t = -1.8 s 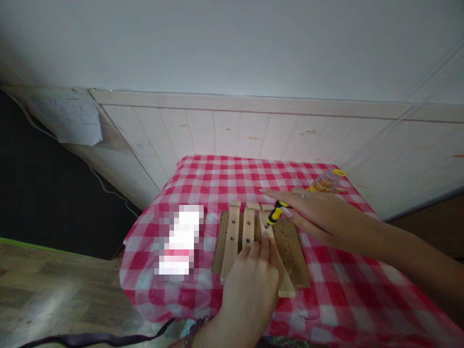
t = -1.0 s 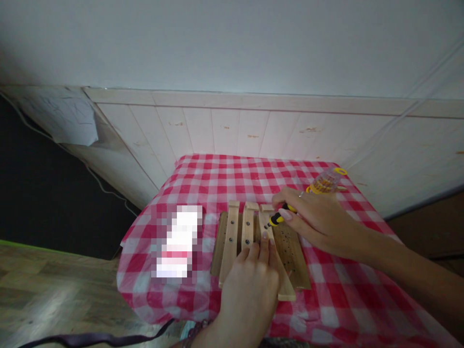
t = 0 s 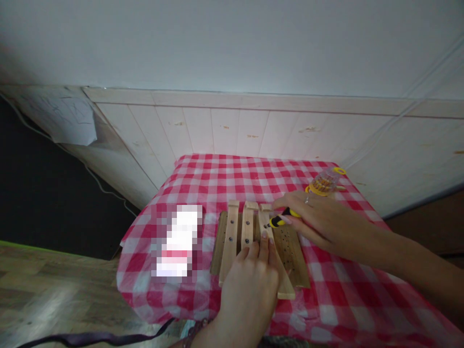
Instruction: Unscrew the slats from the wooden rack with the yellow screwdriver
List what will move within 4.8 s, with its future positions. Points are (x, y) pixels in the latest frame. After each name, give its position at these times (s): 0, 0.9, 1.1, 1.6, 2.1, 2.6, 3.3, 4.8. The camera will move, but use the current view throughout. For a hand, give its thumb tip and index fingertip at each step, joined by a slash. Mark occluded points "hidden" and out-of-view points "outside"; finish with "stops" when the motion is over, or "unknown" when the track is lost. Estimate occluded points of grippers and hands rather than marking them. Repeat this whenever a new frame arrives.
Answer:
yellow and black screwdriver: (283, 217) (274, 212) (278, 212) (277, 214) (282, 214) (279, 211) (254, 210) (253, 216)
left hand: (269, 265)/(271, 240) (270, 266)/(272, 242) (270, 265)/(272, 242) (313, 300)/(272, 241) (295, 301)/(279, 251) (237, 273)/(252, 259) (233, 267)/(253, 258) (230, 273)/(253, 256)
right hand: (282, 214)/(275, 215) (282, 211)/(265, 204) (274, 215)/(271, 214) (281, 198)/(276, 201) (287, 215)/(274, 213) (289, 209)/(272, 204) (264, 205)/(251, 204) (264, 215)/(247, 218)

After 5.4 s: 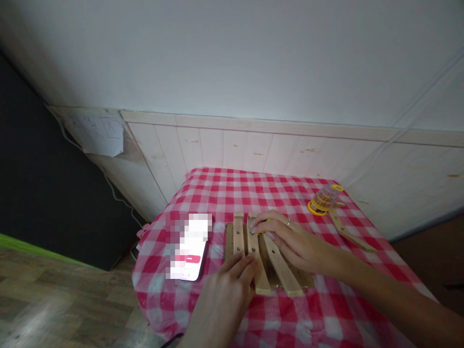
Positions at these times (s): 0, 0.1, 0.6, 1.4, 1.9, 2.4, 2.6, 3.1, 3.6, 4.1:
right hand: (272, 234)/(252, 237) (271, 234)/(252, 236) (268, 218)/(256, 219) (271, 222)/(255, 223) (266, 220)/(254, 214) (262, 215)/(257, 216) (264, 215)/(252, 216) (262, 215)/(253, 201) (256, 216)/(251, 219) (267, 217)/(256, 211)

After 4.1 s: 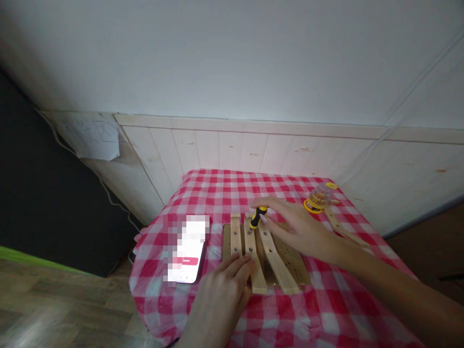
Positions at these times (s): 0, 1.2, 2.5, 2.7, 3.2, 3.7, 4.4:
right hand: (262, 216)/(252, 211) (261, 218)/(254, 218) (258, 211)/(250, 209) (248, 212)/(252, 209) (245, 218)/(243, 214) (256, 211)/(253, 200) (250, 218)/(247, 215)

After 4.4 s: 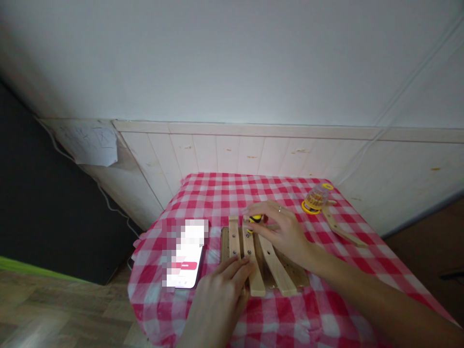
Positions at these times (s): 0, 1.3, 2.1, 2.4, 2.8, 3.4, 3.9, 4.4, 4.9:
right hand: (247, 221)/(243, 218) (258, 217)/(245, 213) (258, 220)/(244, 210) (252, 224)/(245, 221) (257, 220)/(243, 209) (252, 216)/(253, 215) (252, 223)/(249, 220) (261, 214)/(248, 202) (253, 211)/(244, 191)

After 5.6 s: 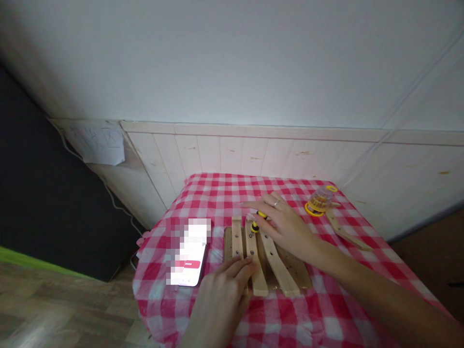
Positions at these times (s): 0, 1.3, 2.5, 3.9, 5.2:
yellow and black screwdriver: (258, 220) (257, 222) (264, 233) (283, 228) (283, 225)
left hand: (233, 286)/(261, 268) (235, 278)/(259, 269) (237, 282)/(259, 269) stops
right hand: (252, 213)/(243, 210) (261, 218)/(245, 216) (253, 232)/(252, 231) (251, 231)/(252, 230) (260, 231)/(249, 230)

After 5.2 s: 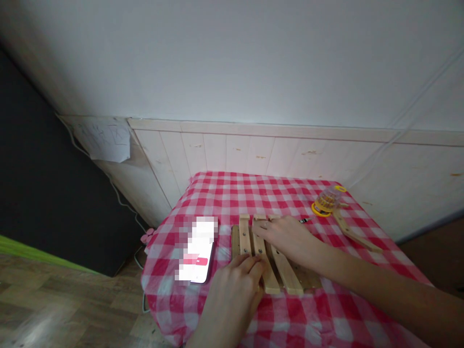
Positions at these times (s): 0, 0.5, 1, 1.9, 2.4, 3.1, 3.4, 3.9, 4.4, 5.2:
yellow and black screwdriver: (291, 224) (293, 229) (295, 226) (367, 228) (331, 231) (273, 234) (273, 235) (279, 247) (281, 247) (267, 238)
right hand: (267, 230)/(256, 228) (265, 229)/(260, 229) (260, 231)/(256, 227) (316, 219)/(319, 225) (310, 226)/(308, 223) (269, 232)/(264, 227) (271, 233)/(265, 229) (277, 246)/(272, 243) (283, 246)/(277, 242) (265, 226)/(256, 229)

